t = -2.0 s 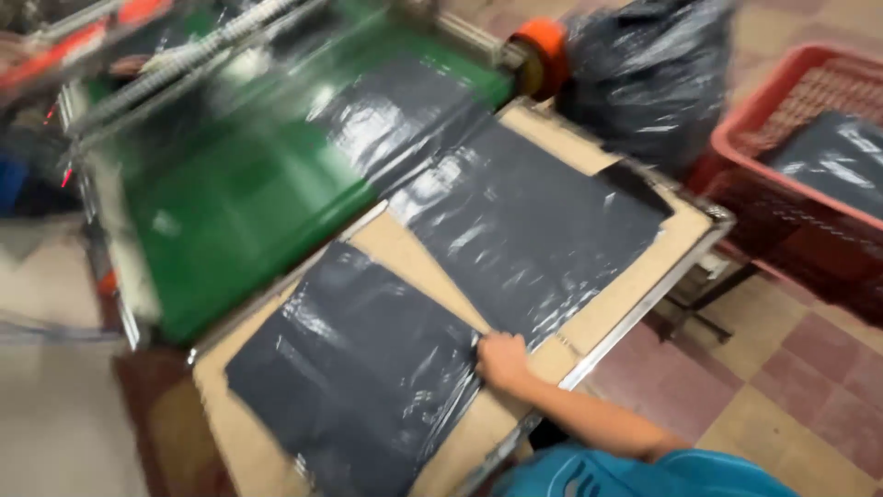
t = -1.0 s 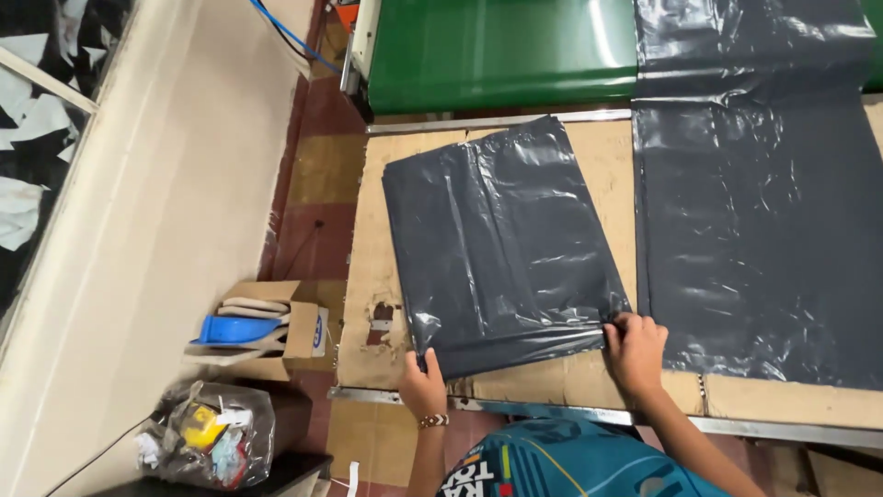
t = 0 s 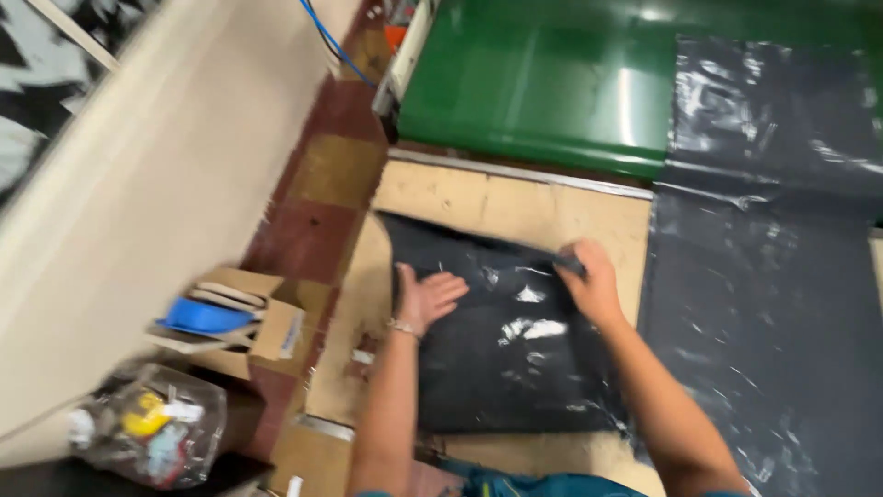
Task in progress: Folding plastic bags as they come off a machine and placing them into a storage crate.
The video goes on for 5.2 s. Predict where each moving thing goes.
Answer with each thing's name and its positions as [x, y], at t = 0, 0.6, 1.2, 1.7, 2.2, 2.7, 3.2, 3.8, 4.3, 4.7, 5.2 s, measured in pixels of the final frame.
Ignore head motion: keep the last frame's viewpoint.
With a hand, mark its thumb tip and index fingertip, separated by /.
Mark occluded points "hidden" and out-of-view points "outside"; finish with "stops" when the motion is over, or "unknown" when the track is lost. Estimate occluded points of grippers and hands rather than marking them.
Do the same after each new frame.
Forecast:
dark gray plastic bag bundle: [508, 338] [495, 369] [497, 366] [516, 375] [466, 366] stops
dark gray plastic bag bundle: [766, 248] [766, 248] [766, 248] [766, 248] [766, 248] [754, 269] [779, 281] [798, 269] outside [666, 361] [676, 360]
left hand: [406, 264]/[454, 276] [411, 320]/[391, 304] [432, 447]/[423, 401] [442, 338]/[458, 357] [442, 337]/[429, 313] [701, 476]/[701, 419] [704, 466]/[700, 409] [663, 432]/[668, 416] outside [623, 278]/[601, 285] [624, 284]/[600, 275]
right hand: [556, 267]/[562, 262] [585, 420]/[572, 389] [514, 375]/[523, 340] [528, 443]/[513, 434] [746, 415]/[762, 404] [823, 370]/outside [882, 431]/outside outside outside [817, 329]/[823, 332] [790, 295]/[838, 290]

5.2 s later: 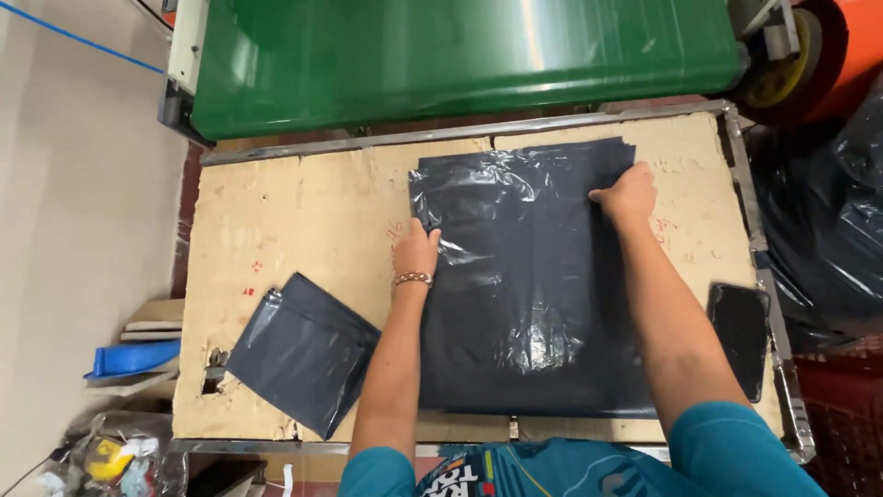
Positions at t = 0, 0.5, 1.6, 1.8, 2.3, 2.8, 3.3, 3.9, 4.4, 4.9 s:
dark gray plastic bag bundle: [531, 280] [532, 300] [552, 374] [574, 383] [606, 372] [604, 406] [509, 421] [309, 350] [290, 357] [313, 350]
left hand: [437, 230]/[417, 226] [430, 231]/[480, 250] [511, 447]/[501, 435] [555, 312]/[546, 356] [566, 323]/[538, 311] [492, 446]/[473, 425] [246, 336]/[242, 340] [165, 355]/[233, 331] [242, 354]/[216, 325] [293, 303]/[279, 288]
right hand: [591, 196]/[631, 179] [598, 236]/[606, 222] [512, 450]/[510, 423] [580, 456]/[565, 448] [628, 430]/[615, 420] [648, 391]/[648, 383] [552, 429]/[568, 426] [328, 380]/[385, 384] [296, 405]/[300, 368] [270, 422]/[284, 370]

